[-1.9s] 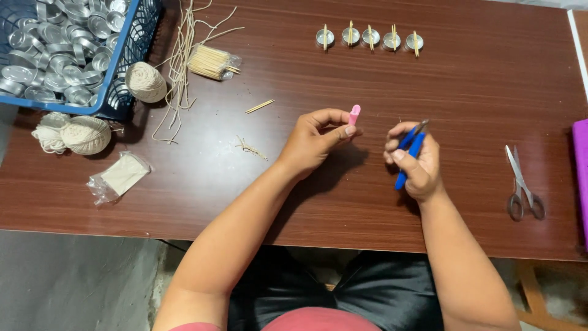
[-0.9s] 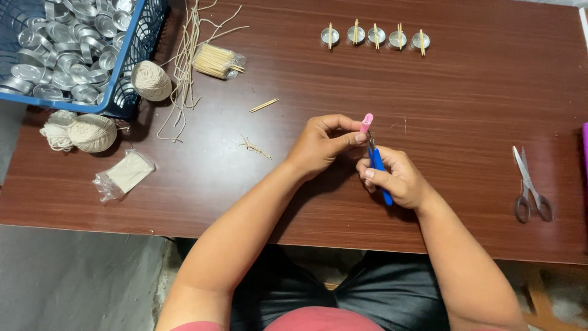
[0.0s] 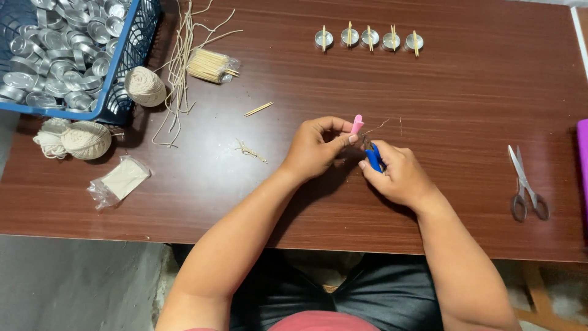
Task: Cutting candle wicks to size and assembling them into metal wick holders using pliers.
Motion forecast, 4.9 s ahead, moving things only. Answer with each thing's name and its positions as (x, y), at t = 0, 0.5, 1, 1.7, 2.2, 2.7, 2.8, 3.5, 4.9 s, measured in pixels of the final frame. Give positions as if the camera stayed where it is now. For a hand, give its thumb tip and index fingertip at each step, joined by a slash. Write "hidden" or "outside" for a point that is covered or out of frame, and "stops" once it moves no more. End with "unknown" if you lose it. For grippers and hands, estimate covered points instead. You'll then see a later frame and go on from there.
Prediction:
pink plastic twist tie: (356, 125) (362, 125) (335, 102) (346, 135) (348, 137) (338, 125) (344, 133) (330, 118) (314, 97)
blue-handled cutting pliers: (372, 155) (376, 156) (379, 159) (375, 161) (375, 164) (393, 163) (392, 165) (411, 153) (450, 136)
thin piece of wire: (378, 127) hidden hidden hidden hidden hidden hidden hidden (399, 137)
left hand: (363, 140)/(359, 132) (358, 133)/(358, 128) (333, 115)/(336, 109) (359, 157)/(371, 139) (362, 151)/(368, 142) (355, 143)/(359, 123) (361, 154)/(368, 130) (348, 124)/(350, 122) (315, 108)/(325, 101)
right hand: (364, 164)/(365, 156) (364, 171)/(359, 164) (368, 173)/(362, 165) (363, 177)/(357, 170) (364, 178)/(358, 175) (385, 175)/(371, 169) (384, 177)/(370, 172) (415, 165)/(381, 155) (432, 148)/(434, 132)

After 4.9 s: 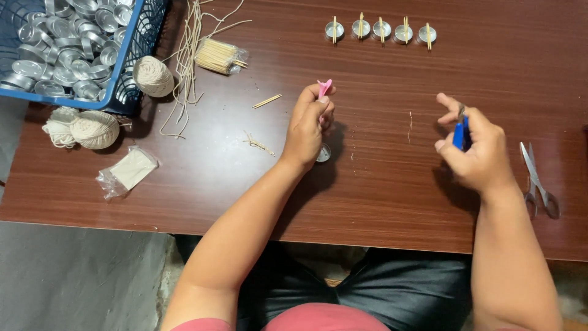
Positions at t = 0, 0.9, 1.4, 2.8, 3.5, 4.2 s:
pink plastic twist tie: (323, 89) (369, 113) (368, 117) (356, 99) (365, 105) (358, 98)
blue-handled cutting pliers: (461, 131) (400, 129) (400, 129) (378, 143) (373, 147) (379, 139)
left hand: (324, 100)/(334, 93) (360, 120)/(373, 103) (371, 132)/(375, 114) (357, 113)/(354, 103) (367, 124)/(364, 113) (357, 112)/(354, 103)
right hand: (442, 143)/(445, 127) (375, 126)/(379, 114) (374, 123)/(380, 119) (359, 146)/(361, 133) (354, 148)/(357, 159) (362, 141)/(362, 147)

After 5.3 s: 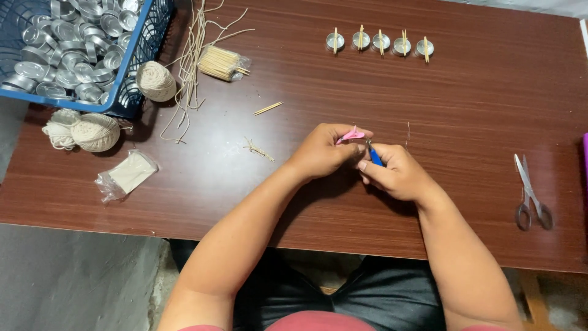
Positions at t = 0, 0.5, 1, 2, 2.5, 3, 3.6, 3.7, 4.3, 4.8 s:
pink plastic twist tie: (351, 135) (345, 132) (347, 131) (356, 140) (340, 117) (349, 115) (414, 121) (439, 111) (438, 113) (438, 117)
blue-handled cutting pliers: (375, 156) (395, 143) (463, 128) (470, 136) stops
left hand: (364, 145)/(372, 131) (361, 141)/(365, 133) (359, 136)/(366, 135) (362, 148)/(368, 146) (347, 126)/(352, 122) (346, 125)/(360, 114) (338, 121)/(347, 96) (314, 99)/(319, 88) (262, 108)/(268, 111) (257, 105)/(257, 107)
right hand: (360, 164)/(361, 175) (375, 150)/(377, 141) (453, 132)/(469, 126) (375, 139)/(374, 141) (388, 134)/(388, 132) (407, 122)/(404, 109) (417, 116)/(418, 123) (437, 113)/(439, 107) (434, 112)/(439, 104) (416, 116)/(418, 109)

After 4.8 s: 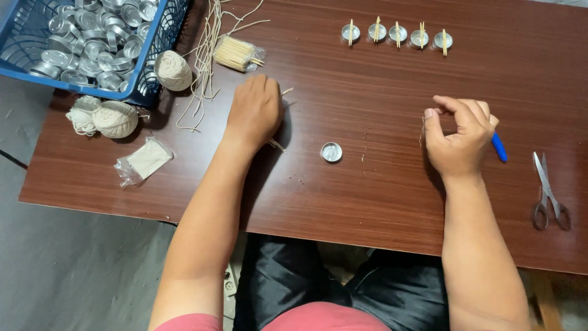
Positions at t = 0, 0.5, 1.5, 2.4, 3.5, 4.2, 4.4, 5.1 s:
pair of wooden toothpicks: (286, 92) (271, 71) (308, 91) (371, 119) (373, 137) (371, 137) (371, 138) (375, 141)
short piece of candle wick: hidden (275, 145) (342, 111) (369, 128) (369, 144) (367, 145) (368, 144) (372, 148)
left hand: (270, 97)/(270, 99) (272, 81)/(272, 65) (310, 106)/(313, 96) (364, 136)/(367, 124) (367, 150)/(367, 143) (366, 150)/(370, 146) (366, 147)/(369, 144) (368, 154)/(373, 150)
right hand: (431, 110)/(434, 103) (276, 154)/(281, 142) (347, 116)/(347, 109) (368, 126)/(371, 126) (371, 137)/(363, 138) (369, 136)/(366, 138) (367, 139)/(364, 139) (375, 138)/(370, 141)

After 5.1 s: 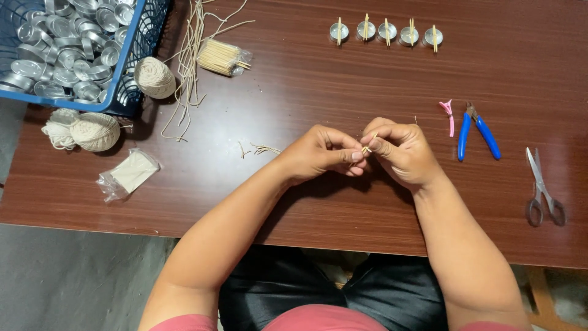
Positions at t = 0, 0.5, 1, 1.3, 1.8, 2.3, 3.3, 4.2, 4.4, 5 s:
pair of wooden toothpicks: (369, 144) (356, 140) (354, 141) (353, 141) (362, 133) (361, 132) (356, 123) stops
short piece of candle wick: (366, 150) (356, 146) (351, 146) (353, 145) (359, 136) (359, 137) (353, 127) (353, 129) stops
thin piece of wire: hidden hidden hidden hidden hidden hidden hidden (409, 180) (400, 215) hidden
left hand: (362, 156)/(367, 152) (351, 146)/(351, 141) (347, 148)/(344, 146) (348, 146)/(345, 145) (354, 139)/(359, 140) (355, 140)/(357, 142) (351, 132)/(352, 138) (349, 134)/(352, 136) (353, 135)/(354, 140) (357, 134)/(361, 142)
right hand: (368, 140)/(364, 143) (356, 137)/(354, 137) (352, 138)/(349, 138) (355, 136)/(350, 137) (359, 130)/(356, 130) (357, 132)/(352, 133) (407, 123)/(402, 120) (399, 206)/(404, 190) (387, 248)/(398, 226) (400, 259)/(393, 255)

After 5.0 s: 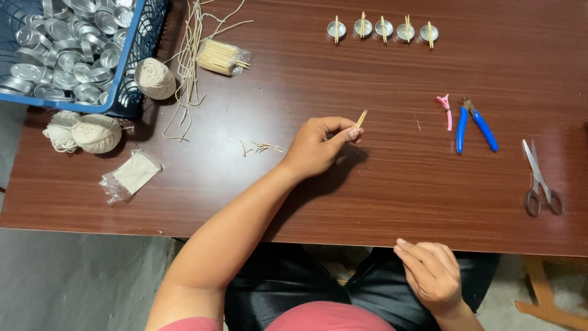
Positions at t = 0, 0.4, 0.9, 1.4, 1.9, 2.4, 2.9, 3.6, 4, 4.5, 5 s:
pair of wooden toothpicks: (360, 120) (368, 126) (373, 131) (373, 129) (372, 125) (371, 125) (370, 125) (376, 144) (379, 154) (379, 135) (380, 136)
short piece of candle wick: (357, 127) (364, 133) (367, 135) (370, 132) (370, 129) (368, 130) (366, 131) (371, 143) (373, 150) (373, 140) (375, 141)
left hand: (358, 130)/(362, 137) (362, 136)/(367, 138) (365, 140)/(369, 143) (367, 138)/(370, 122) (365, 135)/(370, 122) (363, 134)/(369, 123) (362, 137)/(368, 127) (360, 149)/(367, 148) (375, 159)/(372, 160) (366, 141)/(372, 134) (369, 143)/(374, 136)
right hand: (403, 252)/(397, 248) (406, 184)/(410, 174) (379, 128)/(384, 113) (376, 129)/(386, 113) (375, 130)/(386, 115) (373, 130)/(384, 112) (378, 130)/(374, 127) (374, 143)/(375, 124) (380, 152)/(378, 135) (386, 139)/(386, 124) (375, 139)/(376, 141)

